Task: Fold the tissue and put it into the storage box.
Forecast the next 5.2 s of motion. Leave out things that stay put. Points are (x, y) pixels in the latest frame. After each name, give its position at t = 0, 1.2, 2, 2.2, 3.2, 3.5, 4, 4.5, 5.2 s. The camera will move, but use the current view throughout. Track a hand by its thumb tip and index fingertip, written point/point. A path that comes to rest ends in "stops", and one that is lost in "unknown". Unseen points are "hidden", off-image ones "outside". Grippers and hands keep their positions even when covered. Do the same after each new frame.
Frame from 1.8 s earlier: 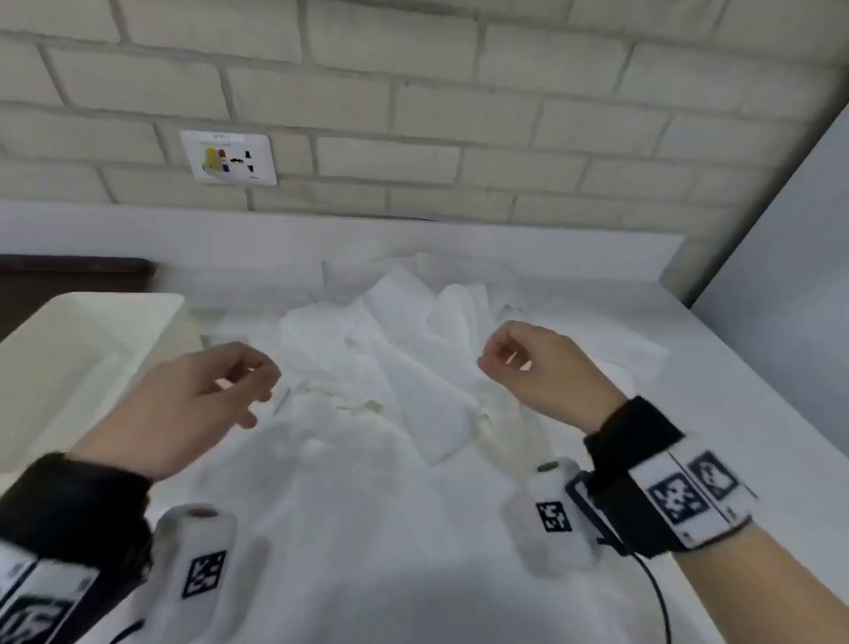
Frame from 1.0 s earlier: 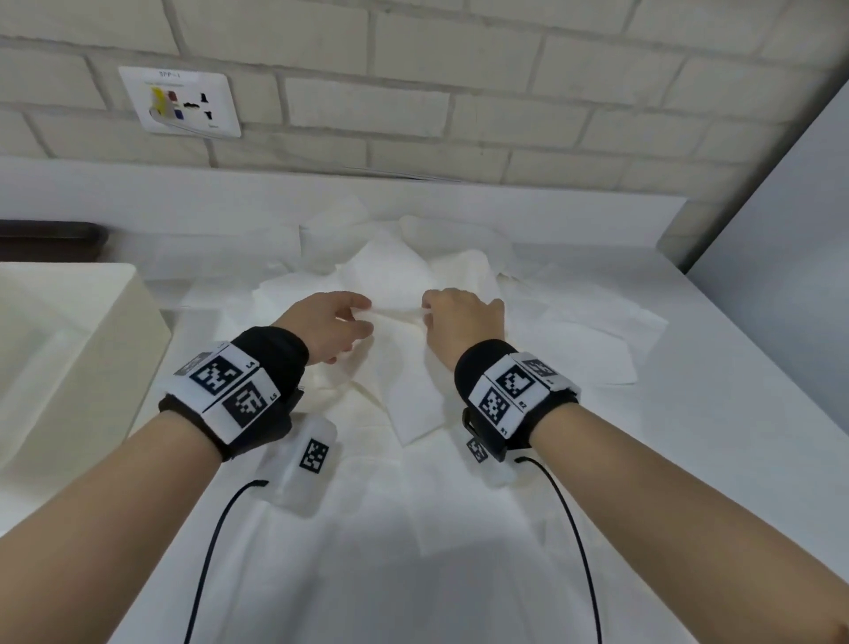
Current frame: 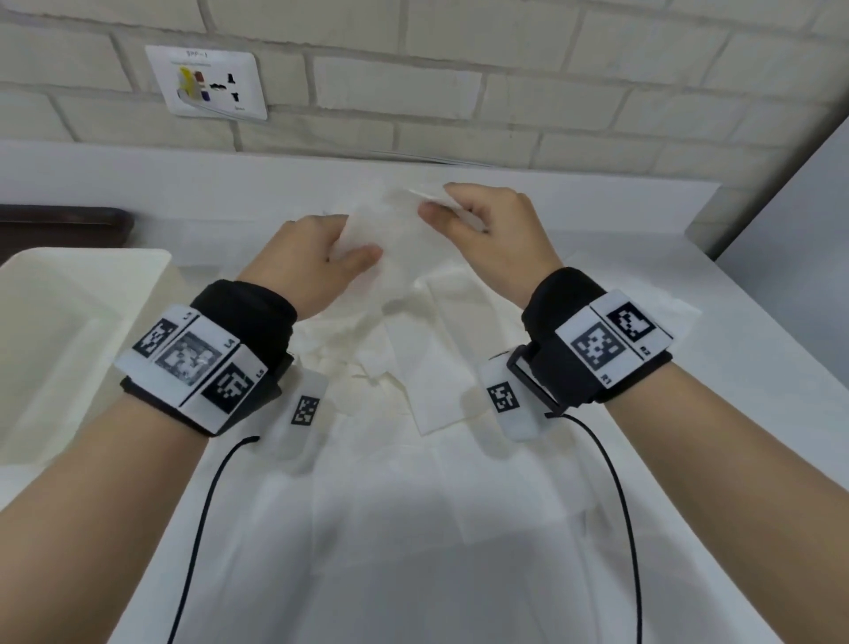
white tissue bunch: (395, 246) (312, 324) (378, 270) (361, 319) (297, 350) (309, 360) (371, 324) (341, 288) (340, 270)
left hand: (377, 238)/(372, 246) (287, 309)/(296, 270) (301, 256)/(316, 254) (292, 265)/(332, 273) (264, 322)/(271, 298) (269, 327)/(239, 284) (305, 254)/(357, 267) (254, 206)/(294, 219) (304, 216)/(319, 255)
right hand: (425, 201)/(438, 236) (457, 304)/(440, 294) (429, 240)/(423, 176) (390, 301)/(374, 240) (450, 310)/(458, 287) (479, 246)/(473, 227) (471, 220)/(472, 176) (436, 301)/(430, 274) (488, 254)/(487, 264)

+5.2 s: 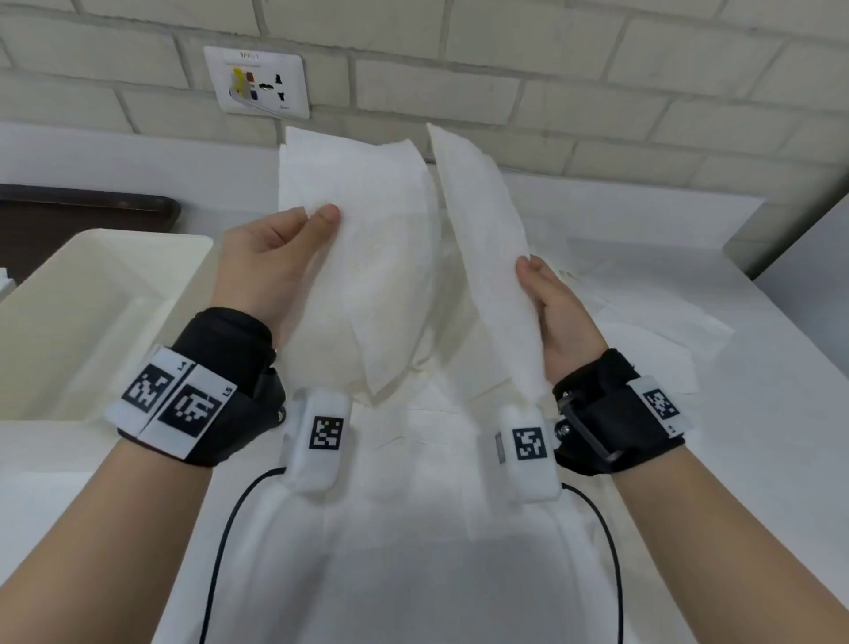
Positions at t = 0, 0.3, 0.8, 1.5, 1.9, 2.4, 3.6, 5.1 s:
white tissue bunch: (369, 263) (393, 284) (389, 286) (223, 237) (213, 306) (231, 285) (248, 313) (292, 351)
left hand: (338, 211)/(350, 248) (347, 218)/(363, 219) (373, 253)/(352, 198) (225, 317)/(178, 261) (198, 349)/(161, 314) (232, 343)/(176, 296) (236, 347)/(182, 307) (286, 376)/(269, 333)
right hand: (513, 257)/(511, 267) (448, 277)/(447, 288) (411, 268)/(423, 243) (281, 301)/(291, 247) (252, 339)/(255, 305) (263, 328)/(273, 291) (282, 330)/(276, 293) (314, 305)/(303, 285)

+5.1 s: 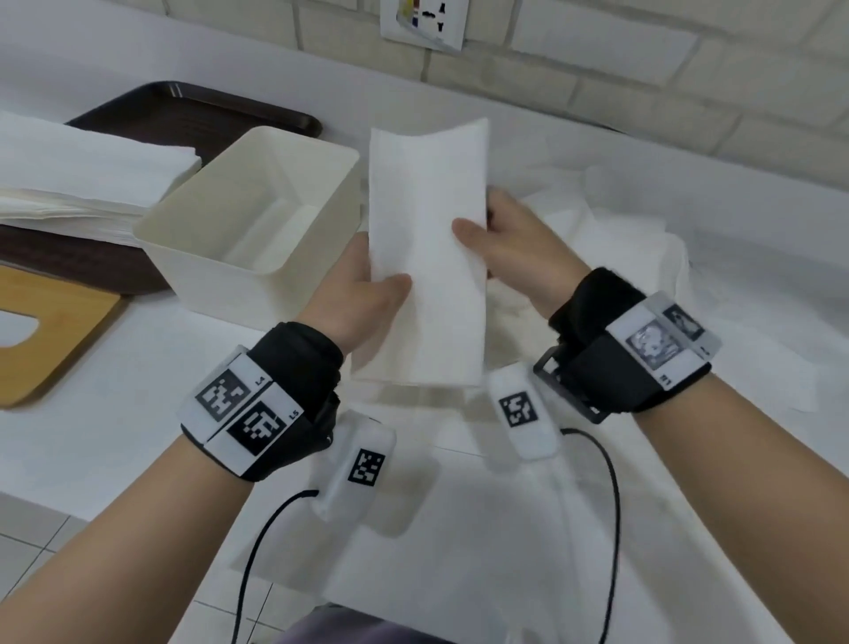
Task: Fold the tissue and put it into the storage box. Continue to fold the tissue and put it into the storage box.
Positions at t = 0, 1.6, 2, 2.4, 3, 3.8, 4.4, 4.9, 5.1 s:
white tissue bunch: (426, 256) (234, 227) (226, 266) (260, 311) (234, 285) stops
white tissue bunch: hidden hidden hidden hidden hidden (465, 412) (488, 306) (450, 281) (444, 261)
left hand: (422, 274)/(407, 237) (234, 395)/(248, 394) (237, 398)/(248, 395) (236, 407)/(245, 402) (186, 384)/(198, 389) (484, 436)/(475, 359) (472, 255)/(463, 268) (406, 265)/(406, 259) (407, 222)/(401, 201)
right hand: (456, 218)/(446, 200) (279, 139)/(228, 118) (268, 212)/(232, 200) (293, 260)/(289, 251) (365, 257)/(361, 243) (493, 401)/(475, 394) (530, 385)/(529, 346) (609, 381)/(566, 361) (647, 386)/(588, 351)

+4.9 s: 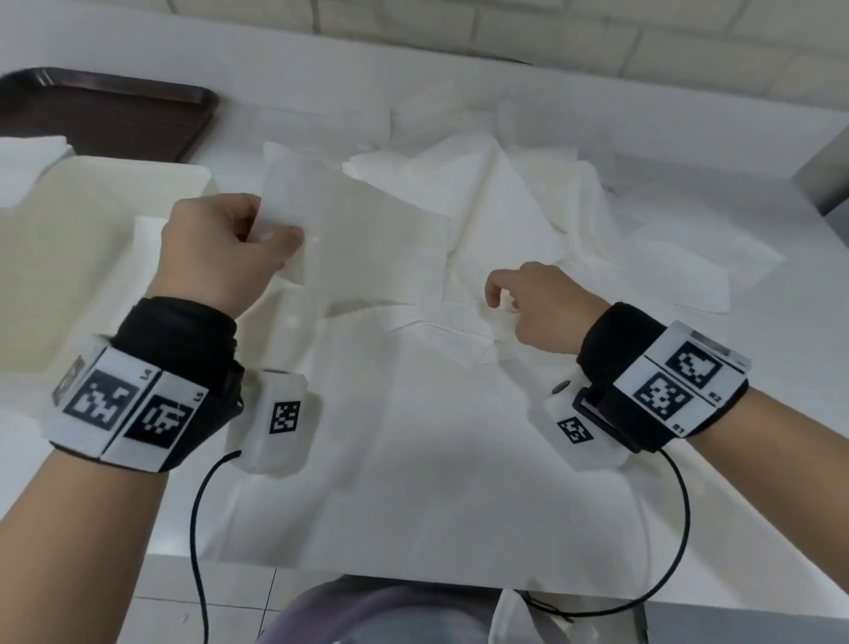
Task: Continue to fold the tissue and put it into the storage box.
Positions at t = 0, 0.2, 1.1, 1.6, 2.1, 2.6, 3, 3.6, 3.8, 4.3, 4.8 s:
white tissue bunch: (352, 236) (340, 216) (378, 163) (414, 135) (411, 188) (375, 196) (390, 294) (387, 284) (441, 231) (347, 275) (330, 285)
left hand: (301, 226)/(299, 220) (289, 179)/(278, 157) (371, 151)/(303, 62) (502, 147)/(474, 103) (393, 138)/(412, 152) (355, 128)/(349, 107) (388, 252)/(361, 185) (358, 235)/(379, 215) (393, 157)/(433, 187) (306, 233)/(327, 233) (296, 245)/(256, 195)
right hand: (529, 313)/(489, 301) (563, 311)/(506, 287) (506, 18)/outside (481, 74)/(462, 39) (463, 132)/(454, 171) (430, 223)/(420, 219) (497, 192)/(524, 173) (576, 33)/(565, 49) (519, 76)/(537, 90) (382, 206)/(394, 222) (442, 220)/(437, 198)

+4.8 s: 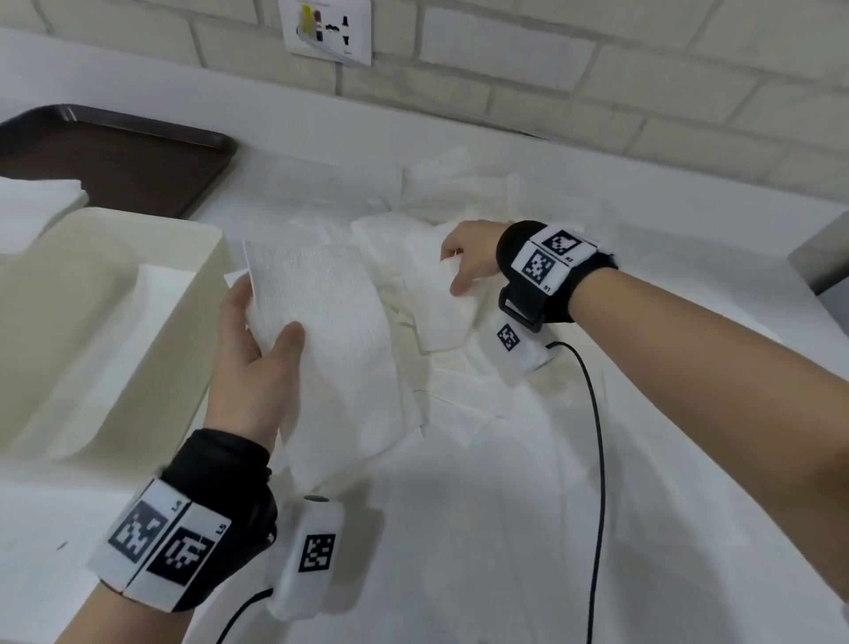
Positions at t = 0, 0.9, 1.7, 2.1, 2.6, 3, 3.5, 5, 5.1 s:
white tissue bunch: (332, 356) (388, 323) (291, 180) (304, 281) (311, 280) (309, 297) (305, 360) (66, 297) (30, 257)
left hand: (301, 315)/(265, 263) (369, 285)/(343, 231) (321, 279)/(251, 218) (288, 305)/(259, 252) (287, 304)/(256, 271) (290, 296)/(237, 211) (267, 375)/(260, 337) (35, 374)/(59, 312) (5, 325)/outside
right hand: (448, 286)/(444, 261) (392, 263)/(424, 242) (336, 265)/(349, 248) (338, 302)/(341, 274) (345, 299)/(350, 264) (374, 279)/(346, 266) (377, 326)/(345, 322) (204, 162)/(147, 156) (183, 158)/(119, 141)

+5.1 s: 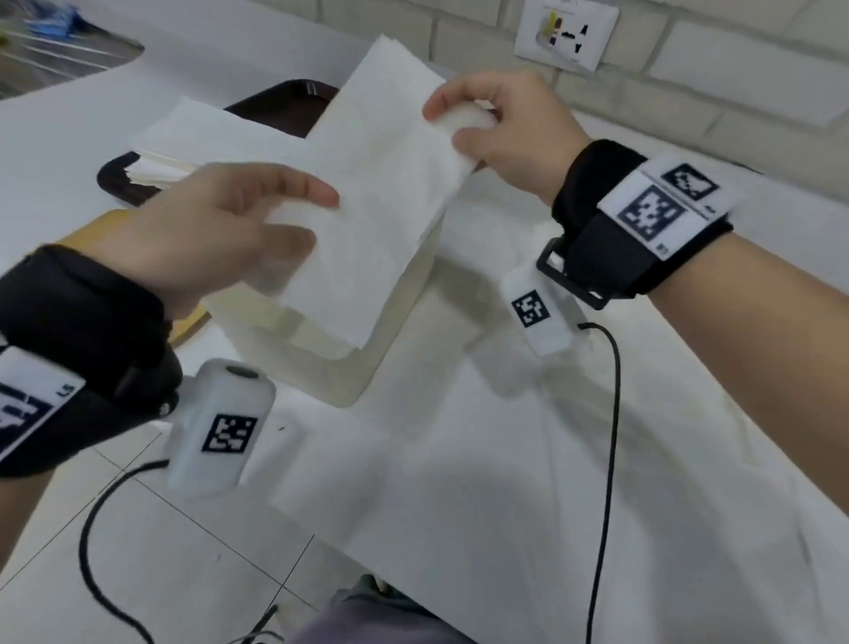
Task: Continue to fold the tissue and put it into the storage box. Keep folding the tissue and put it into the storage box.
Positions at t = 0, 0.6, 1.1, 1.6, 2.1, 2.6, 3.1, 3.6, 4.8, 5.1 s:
white tissue bunch: (369, 197) (355, 296) (353, 296) (368, 290) stops
white tissue bunch: hidden hidden hidden hidden (662, 388) (662, 388) (661, 406) (775, 332) outside outside
left hand: (332, 245)/(345, 201) (306, 338)/(316, 292) (349, 319)/(350, 318) (412, 233)/(423, 239) (580, 380)/(570, 354) (604, 315)/(608, 328) (607, 401)/(603, 374) (692, 233)/(684, 226) (651, 185)/(682, 158) (774, 179)/(737, 235)
right hand: (464, 137)/(423, 116) (399, 245)/(385, 244) (376, 256)/(370, 253) (462, 220)/(452, 229) (593, 400)/(586, 378) (649, 329)/(654, 336) (637, 383)/(620, 382) (728, 308)/(738, 275) outside (833, 221)/(820, 202)

